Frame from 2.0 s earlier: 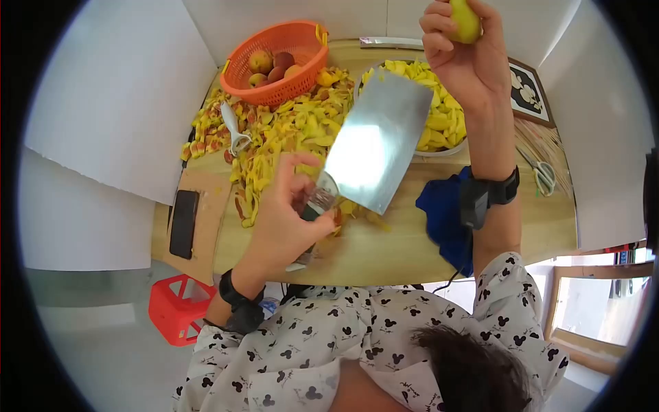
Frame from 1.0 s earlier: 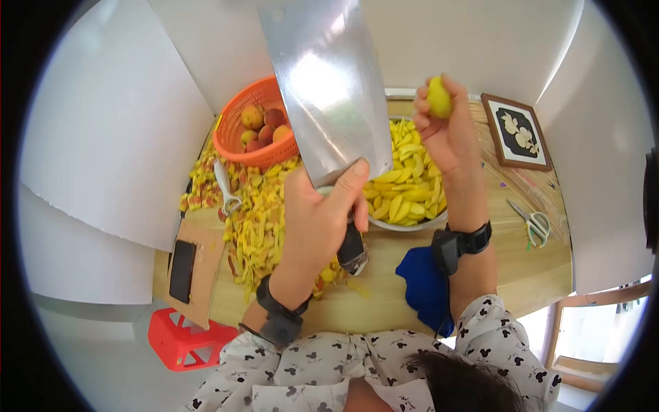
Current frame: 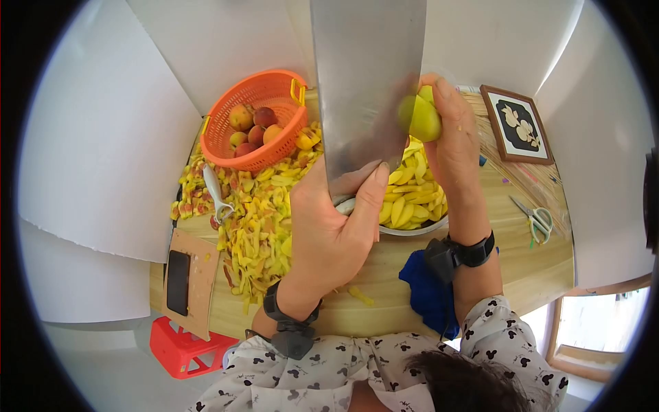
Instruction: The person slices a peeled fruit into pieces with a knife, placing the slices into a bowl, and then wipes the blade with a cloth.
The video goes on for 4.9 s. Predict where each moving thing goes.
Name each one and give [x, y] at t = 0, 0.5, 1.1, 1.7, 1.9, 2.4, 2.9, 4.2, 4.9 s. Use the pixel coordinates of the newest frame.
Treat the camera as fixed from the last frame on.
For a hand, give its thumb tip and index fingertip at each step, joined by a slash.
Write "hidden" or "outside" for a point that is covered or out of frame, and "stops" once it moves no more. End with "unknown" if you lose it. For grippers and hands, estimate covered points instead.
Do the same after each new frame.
steel cleaver with dark handle: [366, 106] [370, 111] [377, 114] [378, 105] [380, 108] [370, 109] [377, 110] [390, 108] [355, 102]
peeled yellow peach: [424, 115] [427, 119] [422, 122] [418, 122] [418, 123] [418, 123] [426, 117] [421, 125] [412, 121]
left hand: [381, 171]/[377, 166] [391, 172]/[389, 179] [391, 170]/[382, 156] [394, 165]/[387, 152] [397, 160]/[393, 170] [388, 165]/[382, 174] [390, 172]/[386, 164] [399, 167]/[393, 162] [383, 154]/[379, 166]
right hand: [443, 77]/[410, 95] [437, 83]/[415, 101] [434, 82]/[414, 108] [426, 91]/[408, 107] [429, 92]/[411, 107] [423, 83]/[406, 108] [450, 76]/[413, 97] [443, 91]/[411, 107] [412, 94]/[395, 92]

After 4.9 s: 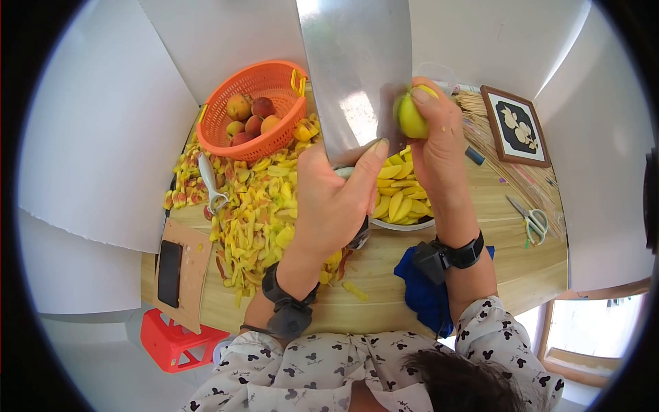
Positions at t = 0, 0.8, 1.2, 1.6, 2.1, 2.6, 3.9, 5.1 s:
steel cleaver with dark handle: [360, 91] [362, 87] [369, 104] [343, 105] [366, 104] [383, 101] [381, 110] [384, 101]
peeled yellow peach: [416, 113] [416, 110] [439, 110] [437, 108] [434, 112] [431, 113] [452, 111] [437, 109]
left hand: [387, 145]/[382, 157] [387, 137]/[383, 154] [386, 148]/[385, 159] [370, 138]/[362, 146] [384, 163]/[383, 156] [391, 165]/[386, 151] [397, 153]/[393, 160] [397, 170]/[390, 155]
right hand: [417, 87]/[400, 84] [418, 89]/[404, 94] [441, 88]/[425, 101] [441, 81]/[418, 93] [444, 86]/[415, 89] [444, 82]/[415, 91] [454, 85]/[442, 100] [458, 77]/[422, 90]

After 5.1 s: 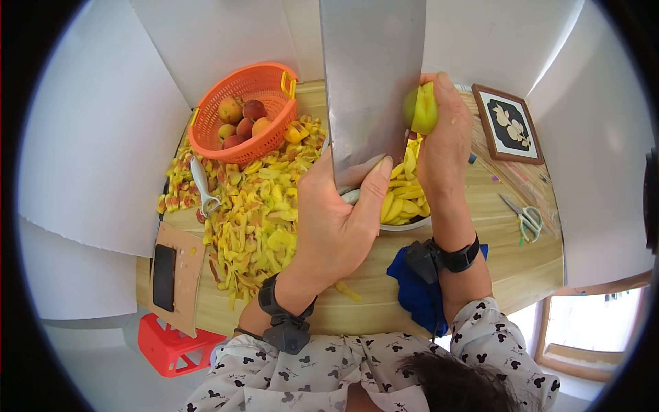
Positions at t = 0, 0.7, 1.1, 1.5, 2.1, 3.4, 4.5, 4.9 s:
steel cleaver with dark handle: [371, 101] [387, 101] [385, 97] [370, 97] [374, 101] [379, 102] [378, 99] [383, 96]
peeled yellow peach: [424, 108] [415, 116] [408, 113] [429, 106] [414, 108] [421, 113] [427, 107] [418, 105]
left hand: [384, 170]/[377, 155] [392, 159]/[387, 141] [383, 156]/[379, 145] [379, 158]/[376, 144] [377, 159]/[375, 144] [382, 162]/[382, 146] [382, 163]/[381, 147] [381, 169]/[380, 155]
right hand: [445, 75]/[409, 89] [436, 89]/[401, 96] [428, 93]/[402, 96] [445, 82]/[418, 90] [431, 79]/[408, 92] [433, 85]/[413, 98] [437, 77]/[408, 90] [443, 70]/[400, 80]

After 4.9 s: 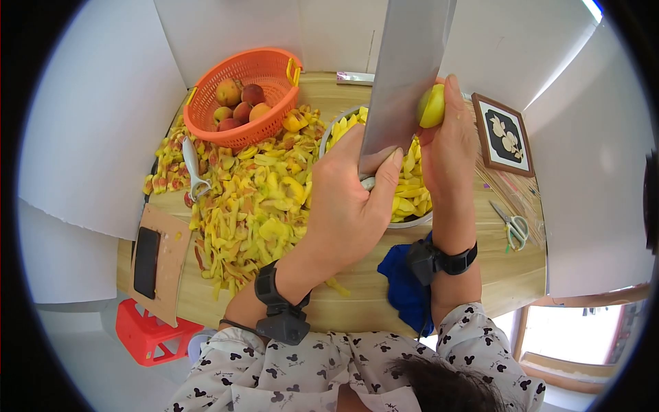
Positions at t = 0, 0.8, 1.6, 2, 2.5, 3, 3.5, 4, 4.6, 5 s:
steel cleaver with dark handle: [402, 93] [399, 92] [387, 93] [396, 100] [378, 90] [389, 96] [395, 100] [399, 105] [393, 102] [395, 99]
peeled yellow peach: [432, 106] [422, 110] [419, 113] [465, 100] [441, 101] [433, 108] [434, 113] [438, 114] [429, 115] [424, 116]
left hand: [394, 164]/[391, 150] [391, 157]/[389, 140] [399, 150]/[393, 150] [390, 157]/[391, 142] [392, 143]/[385, 146] [403, 152]/[395, 159] [406, 157]/[396, 162] [390, 170]/[390, 152] [389, 165]/[389, 144] [395, 163]/[394, 143]
right hand: [462, 77]/[416, 80] [449, 87]/[416, 87] [436, 86]/[409, 96] [489, 79]/[444, 75] [462, 78]/[430, 84] [443, 78]/[422, 84] [447, 79]/[423, 88] [458, 84]/[431, 100] [446, 87]/[422, 95] [440, 86]/[421, 108]

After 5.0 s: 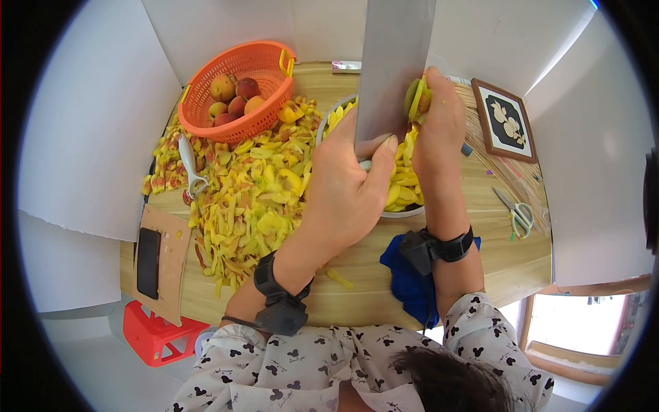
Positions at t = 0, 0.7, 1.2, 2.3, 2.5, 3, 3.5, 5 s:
steel cleaver with dark handle: [390, 82] [380, 82] [381, 82] [382, 80] [391, 81] [393, 78] [396, 80] [405, 80]
peeled yellow peach: [421, 99] [426, 90] [425, 93] [425, 86] [426, 84] [421, 87] [419, 96] [422, 107]
left hand: [393, 149]/[391, 128] [387, 139]/[387, 137] [396, 135]/[391, 143] [384, 138]/[384, 127] [383, 143]/[384, 126] [383, 143]/[383, 121] [383, 144]/[385, 120] [390, 147]/[391, 118]
right hand: [437, 68]/[418, 92] [441, 62]/[417, 79] [430, 76]/[416, 81] [426, 84]/[415, 74] [432, 75]/[415, 77] [430, 67]/[419, 84] [429, 77]/[412, 97] [421, 96]/[427, 107]

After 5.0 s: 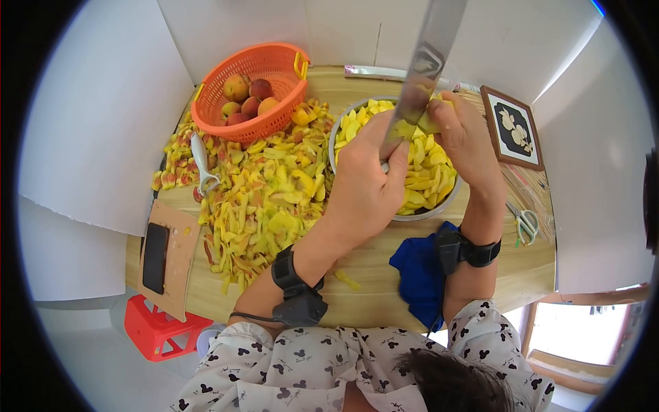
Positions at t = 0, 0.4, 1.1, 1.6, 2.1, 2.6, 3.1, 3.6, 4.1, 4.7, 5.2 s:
steel cleaver with dark handle: [419, 88] [438, 88] [460, 99] [375, 90] [404, 92] [364, 88] [404, 83] [389, 74] [399, 77] [405, 87] [408, 80]
peeled yellow peach: [433, 113] [438, 120] [442, 133] [467, 117] [453, 103] [444, 96] [434, 104] [437, 98] [435, 91] [442, 95] [428, 98]
left hand: [404, 152]/[405, 123] [406, 141]/[405, 117] [406, 157]/[423, 122] [387, 133]/[384, 137] [388, 152]/[392, 132] [384, 132]/[379, 135] [404, 146]/[405, 141] [396, 137]/[390, 142] [401, 139]/[396, 142] [403, 143]/[397, 146] [407, 136]/[403, 128]
right hand: [433, 102]/[438, 113] [443, 101]/[433, 121] [450, 107]/[433, 122] [467, 106]/[457, 120] [443, 100]/[437, 90] [434, 97]/[430, 86] [442, 73]/[415, 96] [448, 83]/[418, 96] [457, 72]/[413, 72] [453, 75]/[426, 87] [440, 78]/[406, 79]

